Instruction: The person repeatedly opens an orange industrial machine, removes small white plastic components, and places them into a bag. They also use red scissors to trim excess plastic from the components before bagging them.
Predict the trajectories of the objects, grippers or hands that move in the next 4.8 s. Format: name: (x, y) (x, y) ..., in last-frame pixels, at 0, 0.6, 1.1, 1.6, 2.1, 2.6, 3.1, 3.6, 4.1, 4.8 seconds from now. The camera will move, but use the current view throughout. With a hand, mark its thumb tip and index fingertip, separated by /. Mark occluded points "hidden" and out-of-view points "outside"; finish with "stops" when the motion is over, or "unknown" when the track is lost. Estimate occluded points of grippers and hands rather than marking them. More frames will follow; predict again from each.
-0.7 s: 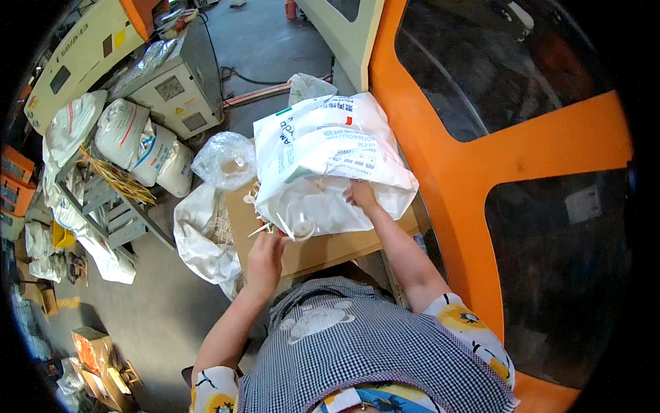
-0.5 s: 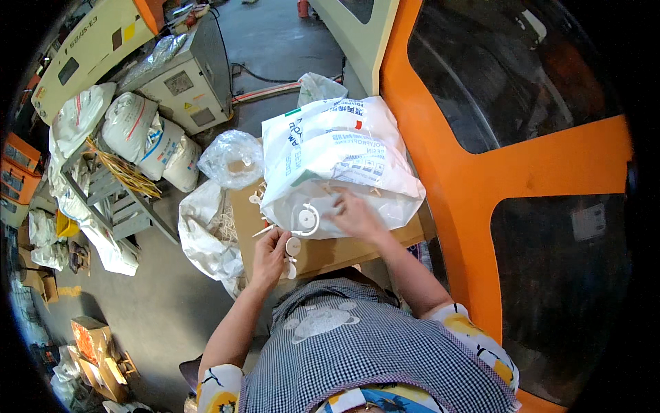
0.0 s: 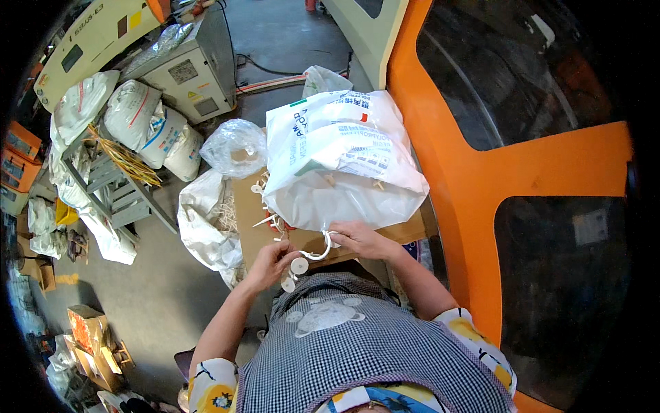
white plastic sprue with discs: (307, 256) (300, 245) (282, 242) (264, 239) (295, 255) (303, 267) (285, 263) (296, 265) (259, 258) hidden
left hand: (297, 253)/(293, 256) (287, 255)/(285, 250) (318, 220)/(316, 214) (254, 239)/(261, 248) (283, 269)/(281, 259) (286, 278)/(288, 269) (273, 255)/(280, 259) (279, 268)/(279, 265) (261, 260)/(265, 260) (213, 259)/(215, 262)
right hand: (333, 235)/(330, 236) (315, 214)/(310, 225) (344, 186)/(346, 196) (302, 233)/(292, 217) (291, 252)/(293, 261) (301, 257)/(304, 268) (297, 267)/(289, 258) (327, 191)/(326, 203) (288, 260)/(283, 253) (364, 189)/(364, 180)

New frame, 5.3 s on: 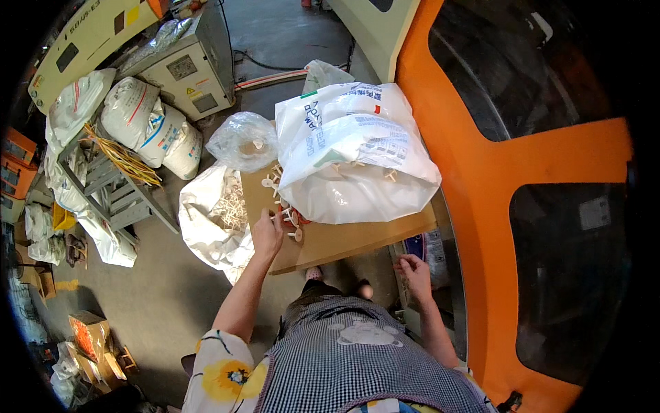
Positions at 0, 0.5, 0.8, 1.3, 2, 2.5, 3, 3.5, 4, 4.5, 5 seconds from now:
white plastic sprue with discs: (287, 216) (273, 211) (308, 285) (308, 247) (305, 293) (271, 215) hidden hidden hidden hidden hidden
orange sliding machine door with windows: (507, 163) (507, 163) (507, 163) (507, 163) (507, 163) (507, 163) (507, 163) (591, 199) (563, 69) outside outside
left hand: (279, 216)/(271, 216) (274, 222)/(272, 222) (292, 276)/(292, 281) (294, 243)/(295, 249) (269, 295)/(273, 292) (266, 213)/(266, 216) (299, 209)/(291, 204) (487, 304)/(494, 300) (530, 311)/(528, 305) (525, 221)/(514, 225) (518, 208)/(507, 211)
right hand: (402, 260)/(399, 257) (369, 258)/(366, 247) (329, 253)/(320, 243) (350, 190)/(358, 178) (356, 282)/(366, 281) (372, 183)/(381, 172) outside (519, 386)/(528, 391) (543, 318)/(546, 308) (598, 221)/(596, 217) (600, 203)/(595, 198)

